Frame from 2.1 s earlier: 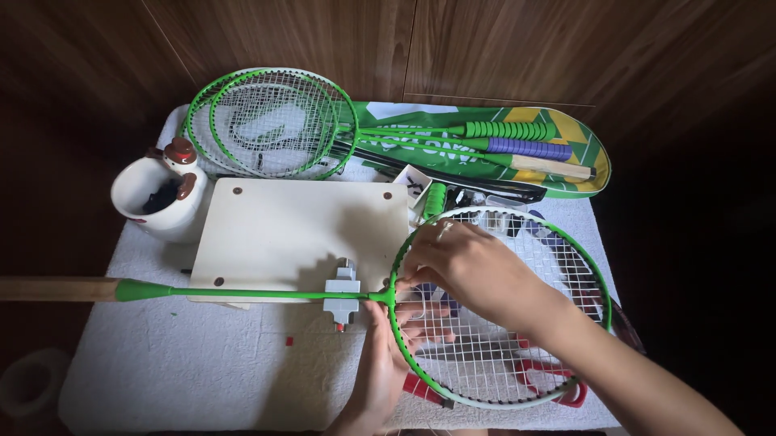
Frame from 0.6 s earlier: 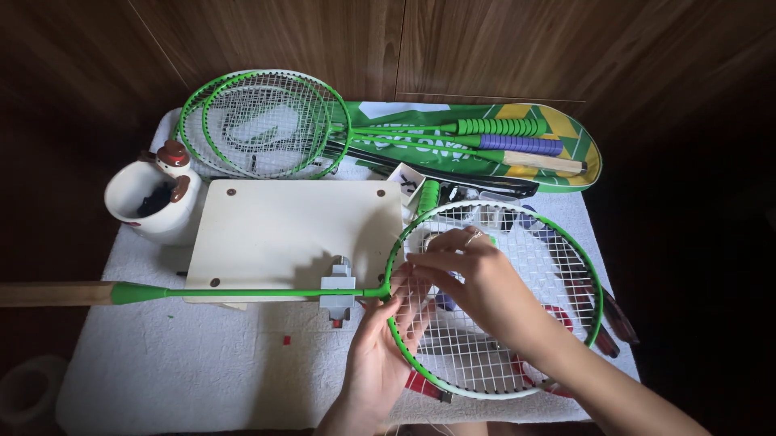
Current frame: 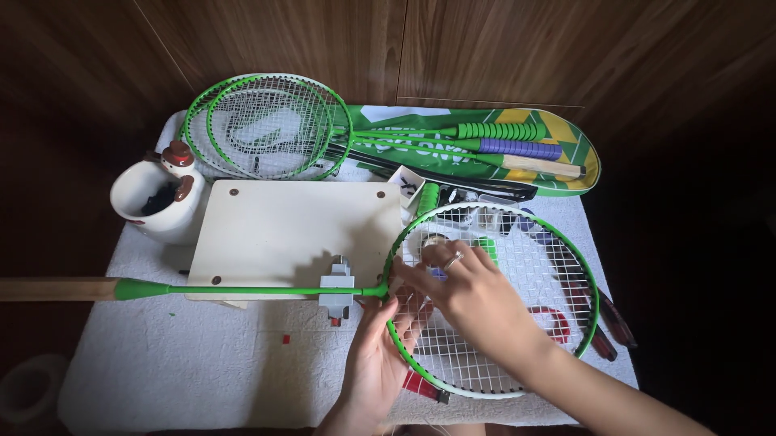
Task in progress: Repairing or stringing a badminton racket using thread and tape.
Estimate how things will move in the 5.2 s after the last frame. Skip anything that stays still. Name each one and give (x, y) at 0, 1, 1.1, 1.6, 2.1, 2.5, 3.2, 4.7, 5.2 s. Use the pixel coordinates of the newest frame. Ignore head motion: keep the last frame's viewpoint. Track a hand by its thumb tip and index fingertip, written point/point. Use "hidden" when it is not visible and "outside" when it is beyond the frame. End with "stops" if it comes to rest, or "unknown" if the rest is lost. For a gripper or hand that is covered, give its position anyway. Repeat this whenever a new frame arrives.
thin white racket string: (399, 268) (396, 267) (397, 268) (418, 264) (400, 255) (401, 257) (402, 254) hidden hidden
left hand: (387, 305)/(396, 279) (376, 292)/(395, 279) (377, 289)/(396, 274) (380, 287)/(403, 263) (379, 287)/(401, 269) (379, 289)/(400, 270) (381, 290)/(399, 267) (383, 289)/(400, 264) (385, 290)/(406, 277)
right hand: (432, 292)/(399, 265) (445, 284)/(396, 251) (446, 283)/(399, 259) (434, 264)/(424, 249) (406, 258)/(410, 254) (407, 263)/(412, 255) (409, 252)/(419, 228) unknown

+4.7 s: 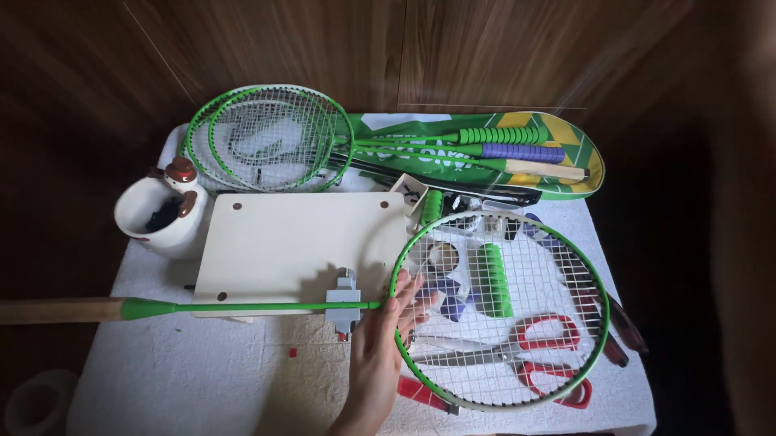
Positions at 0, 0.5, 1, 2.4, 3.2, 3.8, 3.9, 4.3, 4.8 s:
green and white badminton racket with wooden handle: (389, 305) (384, 297) (415, 331) (415, 331) (403, 310) (394, 305) stops
thin white racket string: hidden hidden (757, 386) (475, 395) (481, 283) (427, 291) (427, 293) (434, 303) (433, 298)
left hand: (387, 299)/(404, 272) (389, 300)/(411, 285) outside/(643, 221) (481, 402)/(480, 398) (433, 269)/(413, 206) (417, 298)/(406, 216) (417, 300)/(409, 216) (417, 306)/(411, 219) (416, 298)/(409, 221)

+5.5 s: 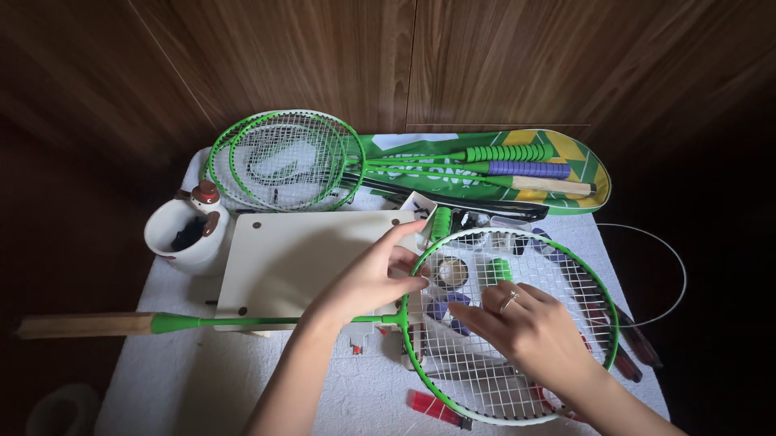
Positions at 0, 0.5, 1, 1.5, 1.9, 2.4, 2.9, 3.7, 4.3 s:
thin white racket string: (447, 306) (454, 309) (538, 326) (507, 309) (535, 308) (502, 320) (454, 294) (450, 299) (448, 300)
left hand: (423, 288)/(425, 228) (425, 307)/(421, 227) (412, 263)/(416, 228) (430, 286)/(423, 259) (455, 273)/(455, 263) (440, 257)/(446, 253) (394, 236)/(400, 233) (419, 274)/(417, 278) (421, 278)/(420, 273)
right hand: (476, 326)/(453, 307) (475, 332)/(463, 311) (533, 333)/(545, 324) (521, 321)/(531, 309) (547, 315)/(554, 296) (521, 331)/(527, 316) (465, 309)/(464, 295) (465, 313)/(460, 295) (462, 316)/(459, 298)

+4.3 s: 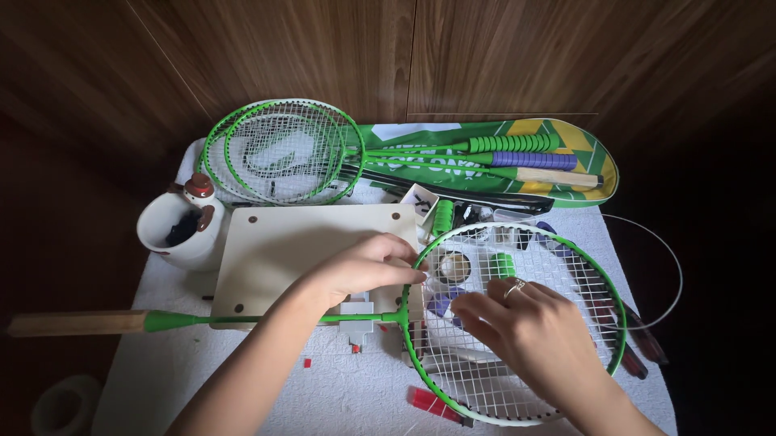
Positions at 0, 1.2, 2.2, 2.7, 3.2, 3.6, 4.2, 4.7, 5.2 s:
green and white badminton racket with wooden handle: (403, 316) (403, 317) (403, 320) (401, 320) (402, 319) (401, 320) (413, 329) (403, 324) (405, 320)
thin white racket string: (449, 304) (417, 270) (412, 266) (421, 257) (415, 265) (413, 264) (505, 94) (459, 120) (430, 135)
left hand: (421, 280)/(419, 274) (412, 283)/(415, 263) (425, 291)/(419, 267) (426, 286)/(422, 281) (424, 284)/(415, 272) (422, 289)/(417, 275) (493, 146)/(514, 136) (472, 267)/(479, 230) (438, 174)/(447, 198)
right hand: (463, 322)/(460, 303) (418, 279)/(420, 260) (438, 258)/(410, 245) (433, 267)/(420, 251) (447, 272)/(424, 260) (436, 273)/(420, 263) (576, 147)/(542, 117) outside (578, 242)/(586, 208)

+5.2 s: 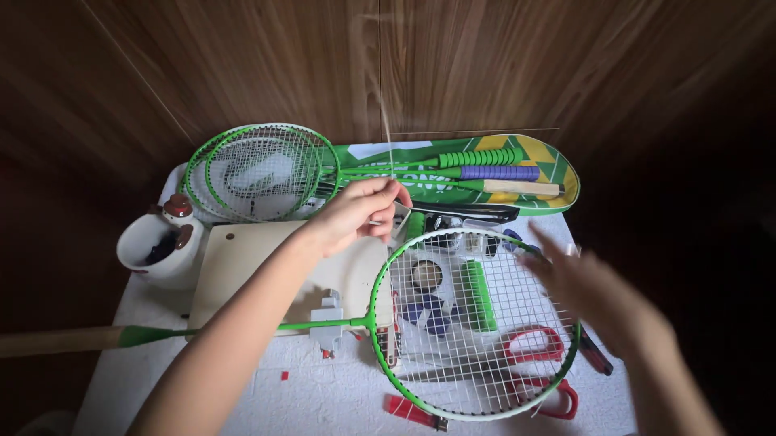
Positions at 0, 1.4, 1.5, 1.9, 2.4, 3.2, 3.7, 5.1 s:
thin white racket string: (389, 151) (405, 189) (397, 121) (383, 153) (383, 156) (381, 170) (381, 163) (398, 198)
left hand: (398, 186)/(407, 207) (402, 214)/(405, 227) (405, 205)/(407, 225) (404, 198)/(409, 220) (404, 198)/(409, 221) (396, 194)/(407, 216) (392, 186)/(406, 202) (395, 269)/(396, 261)
right hand: (528, 247)/(536, 216) (529, 266)/(531, 250) (529, 266)/(530, 250) (460, 305)/(418, 291) (445, 296)/(402, 299) (457, 276)/(422, 267) (447, 298)/(402, 309) (570, 321)/(568, 293)

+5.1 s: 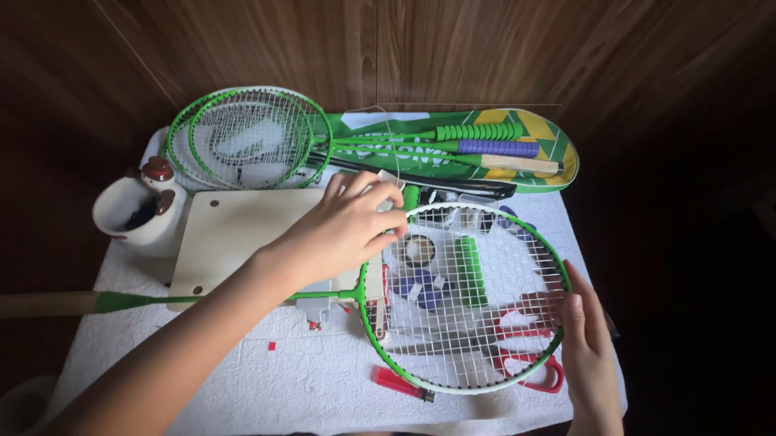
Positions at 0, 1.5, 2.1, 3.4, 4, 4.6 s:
thin white racket string: (396, 170) (411, 191) (508, 352) (485, 389) (461, 295) (417, 304)
left hand: (393, 243)/(395, 235) (386, 220)/(385, 224) (485, 358)/(506, 353) (464, 385)/(468, 408) (427, 364)/(448, 387) (397, 331)/(395, 310)
right hand: (569, 296)/(567, 268) (586, 286)/(594, 253) (668, 214)/(614, 202) unknown

